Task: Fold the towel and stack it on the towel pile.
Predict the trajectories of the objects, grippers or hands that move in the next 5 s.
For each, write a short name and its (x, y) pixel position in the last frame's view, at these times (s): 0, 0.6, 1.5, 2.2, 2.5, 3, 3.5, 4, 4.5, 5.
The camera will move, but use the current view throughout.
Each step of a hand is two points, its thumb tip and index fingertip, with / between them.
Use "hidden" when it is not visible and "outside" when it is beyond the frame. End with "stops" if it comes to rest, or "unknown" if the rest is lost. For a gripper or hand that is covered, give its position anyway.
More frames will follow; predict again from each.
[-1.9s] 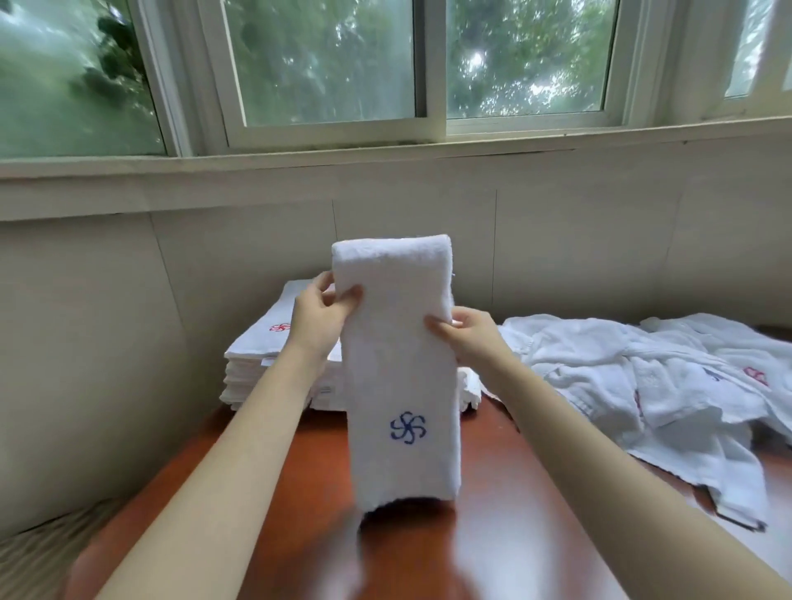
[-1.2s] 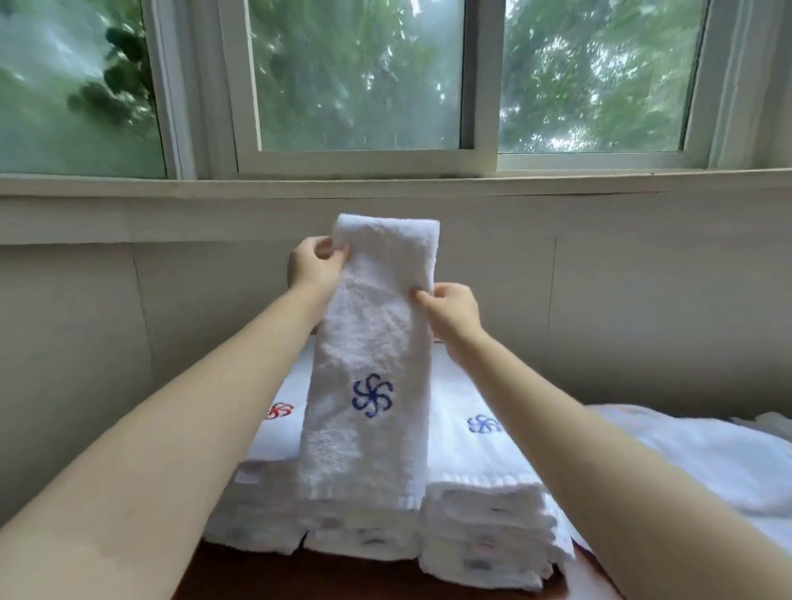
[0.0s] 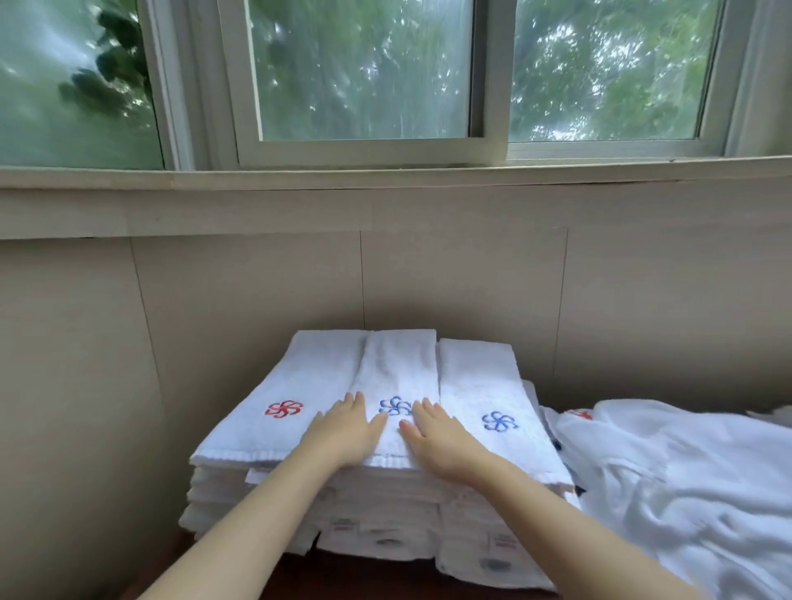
white towel with red flower logo: (681, 470) (681, 470) (671, 475) (683, 550) (648, 507) (563, 466) (485, 597) outside outside outside
left hand: (382, 407)/(358, 386) (526, 507)/(484, 439) (645, 513)/(642, 484) outside (513, 477)/(507, 471) (26, 36)/(77, 137) (38, 242)/outside outside outside outside/(333, 581)
right hand: (403, 418)/(412, 424) (656, 568)/(637, 519) outside outside outside unknown

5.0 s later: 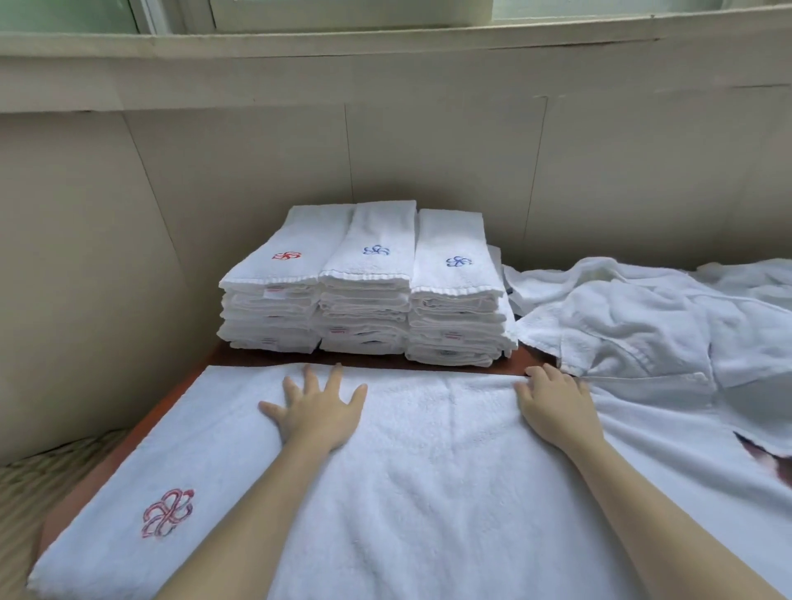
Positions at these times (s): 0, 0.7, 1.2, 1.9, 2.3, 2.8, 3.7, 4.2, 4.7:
white towel with red flower logo: (439, 495) (425, 496) (439, 474) (457, 503) (454, 501) (460, 501) (429, 473) (438, 485) (492, 482)
left hand: (359, 383)/(335, 361) (275, 394)/(282, 391) (251, 340)/(257, 333) (169, 460)/(191, 445) (164, 461)/(180, 456) (208, 449)/(225, 429) (454, 413)/(436, 383) (469, 414)/(449, 392) (595, 427)/(567, 390)
right hand: (524, 382)/(527, 374) (579, 389)/(576, 378) (622, 367)/(615, 339) (636, 421)/(636, 416) (497, 449)/(486, 418) (438, 486)/(417, 472) (744, 435)/(750, 442) (697, 435)/(724, 452) (774, 441)/(772, 457)

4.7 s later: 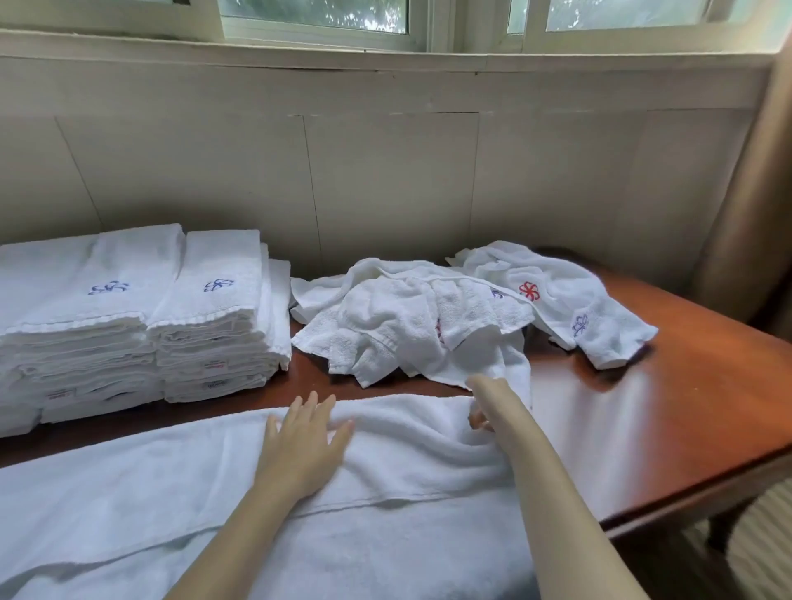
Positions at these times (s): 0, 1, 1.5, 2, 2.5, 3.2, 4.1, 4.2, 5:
white towel with red flower logo: (254, 507) (201, 524) (230, 539) (226, 541) (213, 548) (175, 542) (214, 469) (213, 462) (202, 465)
left hand: (347, 417)/(331, 388) (258, 465)/(252, 421) (103, 509)/(97, 470) (16, 539)/(16, 497) (15, 585)/(36, 529) outside outside outside outside
right hand: (468, 385)/(472, 397) (480, 389)/(467, 369) (275, 462)/(283, 426) (140, 541)/(141, 491) (120, 552)/(118, 525) outside/(74, 572) (222, 410)/(240, 425) (224, 413)/(240, 424) (158, 421)/(180, 429)

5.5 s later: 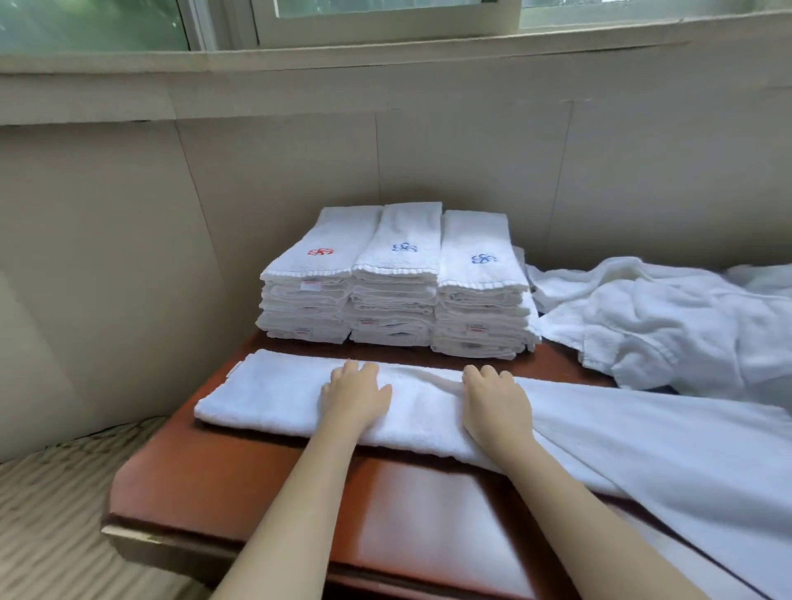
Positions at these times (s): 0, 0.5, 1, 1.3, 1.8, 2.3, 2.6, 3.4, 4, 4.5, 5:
white towel with red flower logo: (476, 418) (455, 421) (467, 416) (468, 415) (467, 415) (469, 417) (476, 417) (513, 418) (504, 419) (516, 408) (532, 416)
left hand: (377, 379)/(366, 372) (515, 394)/(521, 386) (523, 374)/(519, 383) (525, 367)/(517, 375) (583, 408)/(550, 392) (562, 425)/(528, 381) (526, 421)/(491, 376) (258, 390)/(235, 389) (269, 387)/(236, 414) (486, 381)/(496, 338) (442, 375)/(435, 355)
right hand: (478, 391)/(468, 384) (757, 464)/(739, 441) outside outside (719, 403)/(717, 397) (621, 430)/(631, 398) (573, 413)/(586, 383) (443, 417)/(440, 384) (425, 425)/(428, 388) (557, 336)/(511, 367) (607, 415)/(585, 386)

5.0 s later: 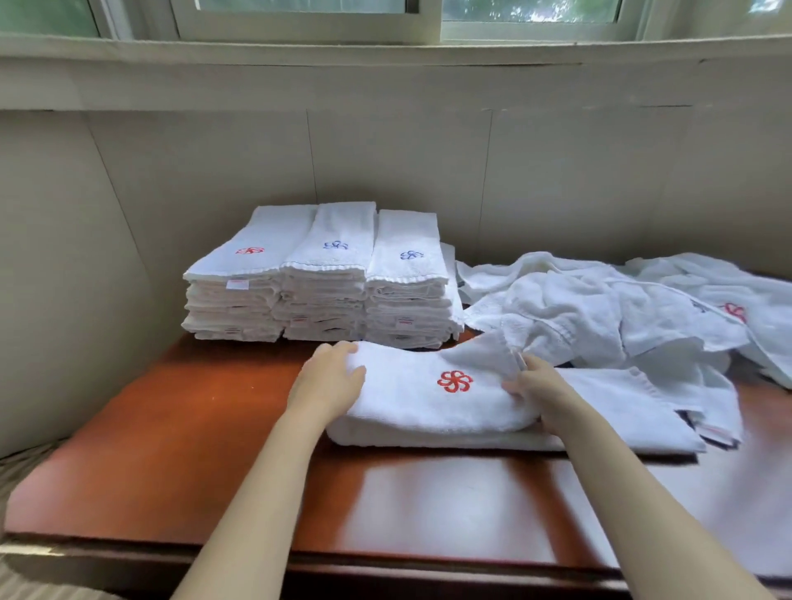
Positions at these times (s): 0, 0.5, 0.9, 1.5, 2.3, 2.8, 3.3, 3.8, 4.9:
white towel with red flower logo: (445, 396) (496, 402) (432, 395) (449, 402) (438, 397) (447, 400) (408, 439) (405, 459) (405, 319)
left hand: (363, 365)/(359, 346) (412, 387)/(383, 379) (334, 362)/(301, 337) (357, 381)/(334, 363) (406, 382)/(395, 365) (357, 401)/(342, 389) (312, 374)/(280, 372) (339, 381)/(318, 357) (369, 189)/(373, 178)
right hand: (509, 391)/(491, 366) (585, 401)/(605, 414) (525, 392)/(529, 400) (585, 403)/(589, 404) (522, 384)/(526, 376) (524, 365)/(529, 379) (479, 418)/(514, 431) (448, 394)/(448, 388) (466, 172)/(447, 184)

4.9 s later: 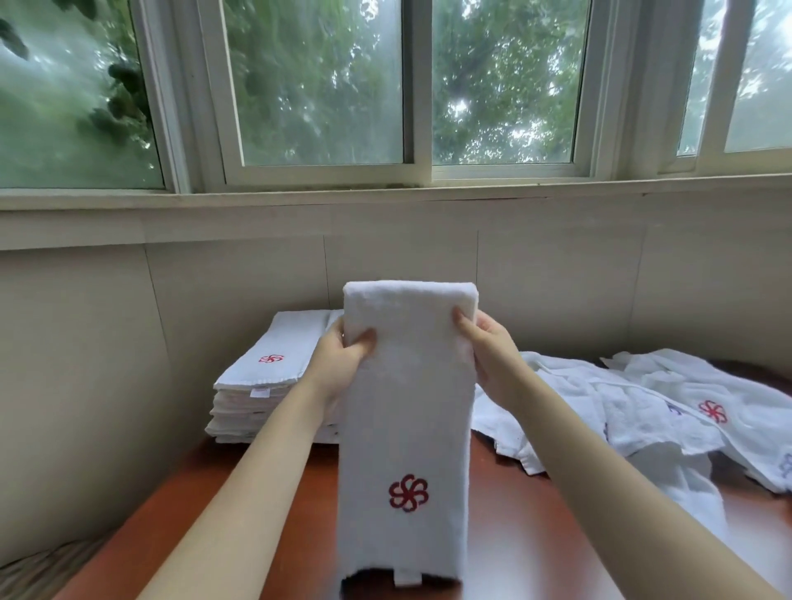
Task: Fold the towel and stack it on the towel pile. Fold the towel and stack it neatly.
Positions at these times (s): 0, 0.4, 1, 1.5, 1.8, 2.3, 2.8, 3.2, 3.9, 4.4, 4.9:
white towel with red flower logo: (406, 427) (417, 341) (409, 354) (412, 357) (413, 354) (412, 350) (411, 341) stops
left hand: (374, 330)/(377, 322) (384, 247)/(383, 238) (390, 312)/(379, 314) (389, 327)/(381, 308) (391, 331)/(377, 321) (385, 350)/(369, 352) (412, 384)/(409, 370) (504, 469)/(497, 453) (581, 438)/(588, 431) (634, 459)/(637, 441) (615, 388)/(606, 414)
right hand: (448, 316)/(435, 322) (452, 273)/(451, 260) (425, 327)/(424, 333) (429, 339)/(435, 323) (435, 344)/(433, 346) (432, 357)/(436, 362) (475, 389)/(470, 394) (623, 479)/(605, 473) (674, 438)/(652, 418) (654, 474)/(672, 494) (682, 447)/(670, 425)

